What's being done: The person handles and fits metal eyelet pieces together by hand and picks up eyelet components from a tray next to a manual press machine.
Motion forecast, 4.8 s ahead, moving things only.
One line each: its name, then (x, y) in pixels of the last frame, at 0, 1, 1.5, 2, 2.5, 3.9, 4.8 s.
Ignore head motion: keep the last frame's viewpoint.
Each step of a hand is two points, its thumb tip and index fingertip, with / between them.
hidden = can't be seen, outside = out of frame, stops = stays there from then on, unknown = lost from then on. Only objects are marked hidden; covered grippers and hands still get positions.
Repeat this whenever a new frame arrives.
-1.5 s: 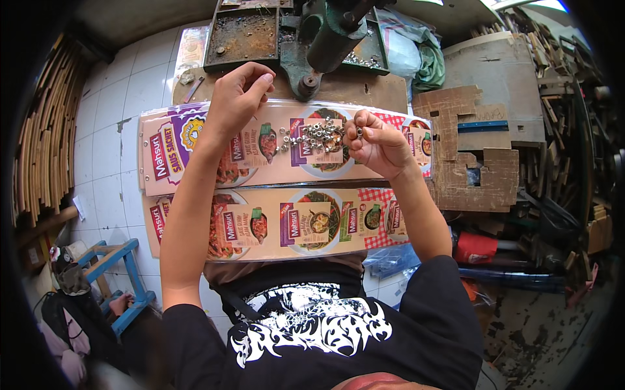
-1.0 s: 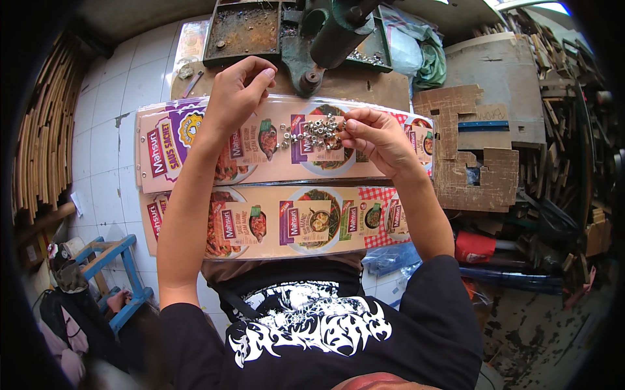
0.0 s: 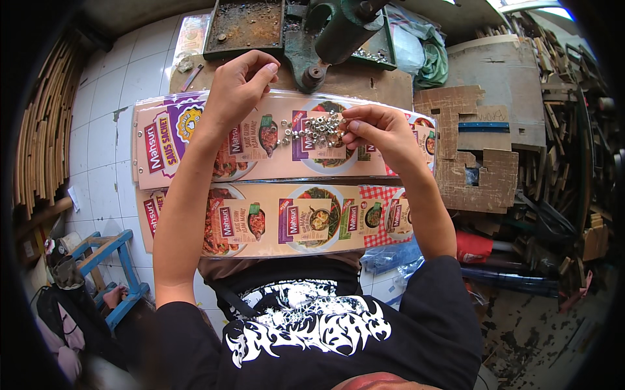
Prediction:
handful of silver eyelets: hidden hidden hidden hidden (375, 40) (325, 171) hidden
right hand: (351, 124)/(343, 114) (376, 66)/(363, 49) (375, 63)/(360, 54) (373, 64)/(365, 56) (379, 41)/(373, 38) (341, 152)/(303, 136) (373, 0)/outside

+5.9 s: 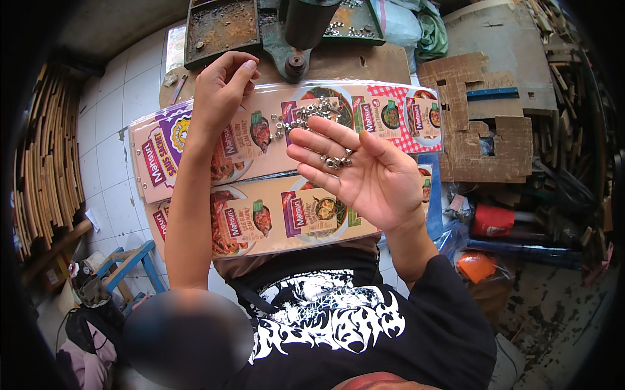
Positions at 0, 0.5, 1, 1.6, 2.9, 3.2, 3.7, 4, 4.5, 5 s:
handful of silver eyelets: (337, 160) (329, 160) (322, 160) (324, 161) (326, 159) (329, 160) (337, 156) (321, 159) hidden hidden
right hand: (364, 128)/(312, 119) (347, 151)/(303, 123) (337, 145)/(299, 124) (337, 138)/(302, 130) (334, 154)/(308, 140) (337, 148)/(315, 140) (363, 129)/(314, 131) (336, 140)/(300, 135) (331, 138)/(306, 124) (303, 120)/(292, 110)

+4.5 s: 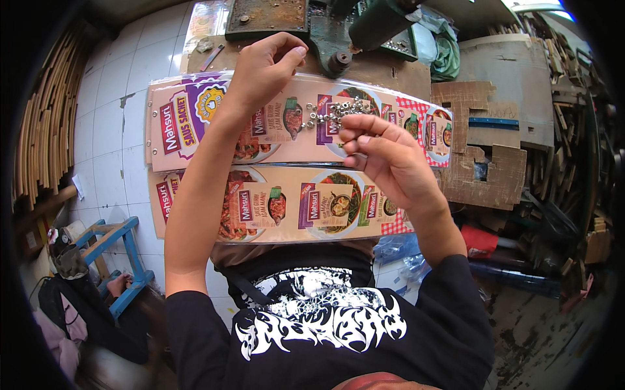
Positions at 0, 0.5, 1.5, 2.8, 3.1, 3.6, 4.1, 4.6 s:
small bunch of silver eyelets: hidden hidden hidden hidden hidden (441, 96) (359, 120) hidden
left hand: (301, 50)/(303, 49) (301, 51)/(304, 52) (293, 56)/(295, 58) (292, 60)/(294, 60) (293, 60)/(294, 62) stops
right hand: (366, 138)/(342, 120) (332, 116)/(325, 105) (394, 66)/(389, 58) (378, 22)/(379, 19) (390, 21)/(388, 18) (449, 96)/(444, 84) (347, 120)/(345, 111) (395, 40)/(394, 34)

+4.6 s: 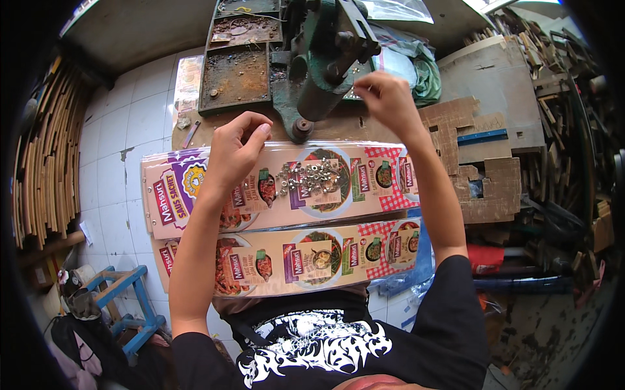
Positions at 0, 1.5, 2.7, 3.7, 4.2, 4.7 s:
right hand: (358, 88)/(356, 82) (372, 74)/(364, 72) (323, 149)/(319, 144) (360, 58)/(354, 58) (367, 58)/(363, 53) (331, 184)/(318, 185)

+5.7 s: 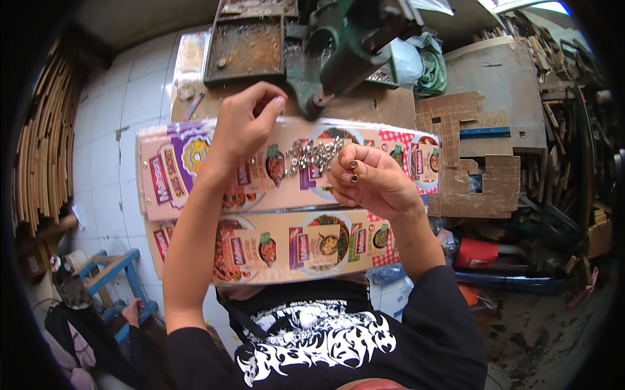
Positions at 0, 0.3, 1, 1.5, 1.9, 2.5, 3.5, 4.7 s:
pair of brass-toned eyelets: (353, 172) (388, 35) hidden hidden hidden hidden hidden hidden
right hand: (359, 163)/(348, 166) (386, 38)/(380, 39) (388, 40)/(381, 39) (372, 39)/(373, 38) (410, 62)/(396, 64) (414, 96)/(395, 100) (393, 63)/(387, 57) (376, 84)/(361, 72)

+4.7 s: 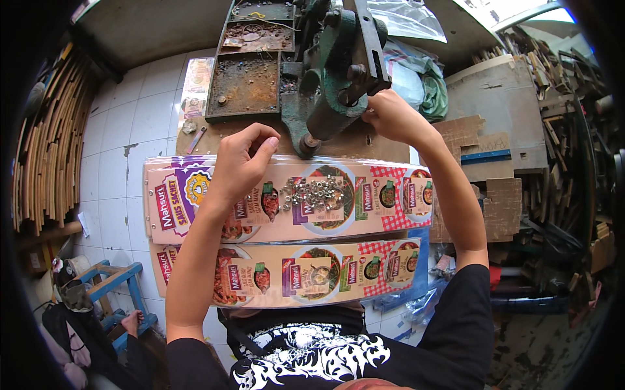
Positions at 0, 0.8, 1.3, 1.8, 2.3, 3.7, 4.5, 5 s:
few silver eyelets: hidden hidden hidden (360, 173) (335, 227) (327, 269) (329, 268) (362, 226)
right hand: (369, 118)/(354, 107) (363, 117)/(357, 110) (369, 89)/(365, 85) (366, 162)/(362, 159) (355, 199)/(323, 201) (336, 275)/(307, 215) (340, 280)/(313, 213) (370, 227)/(360, 185)

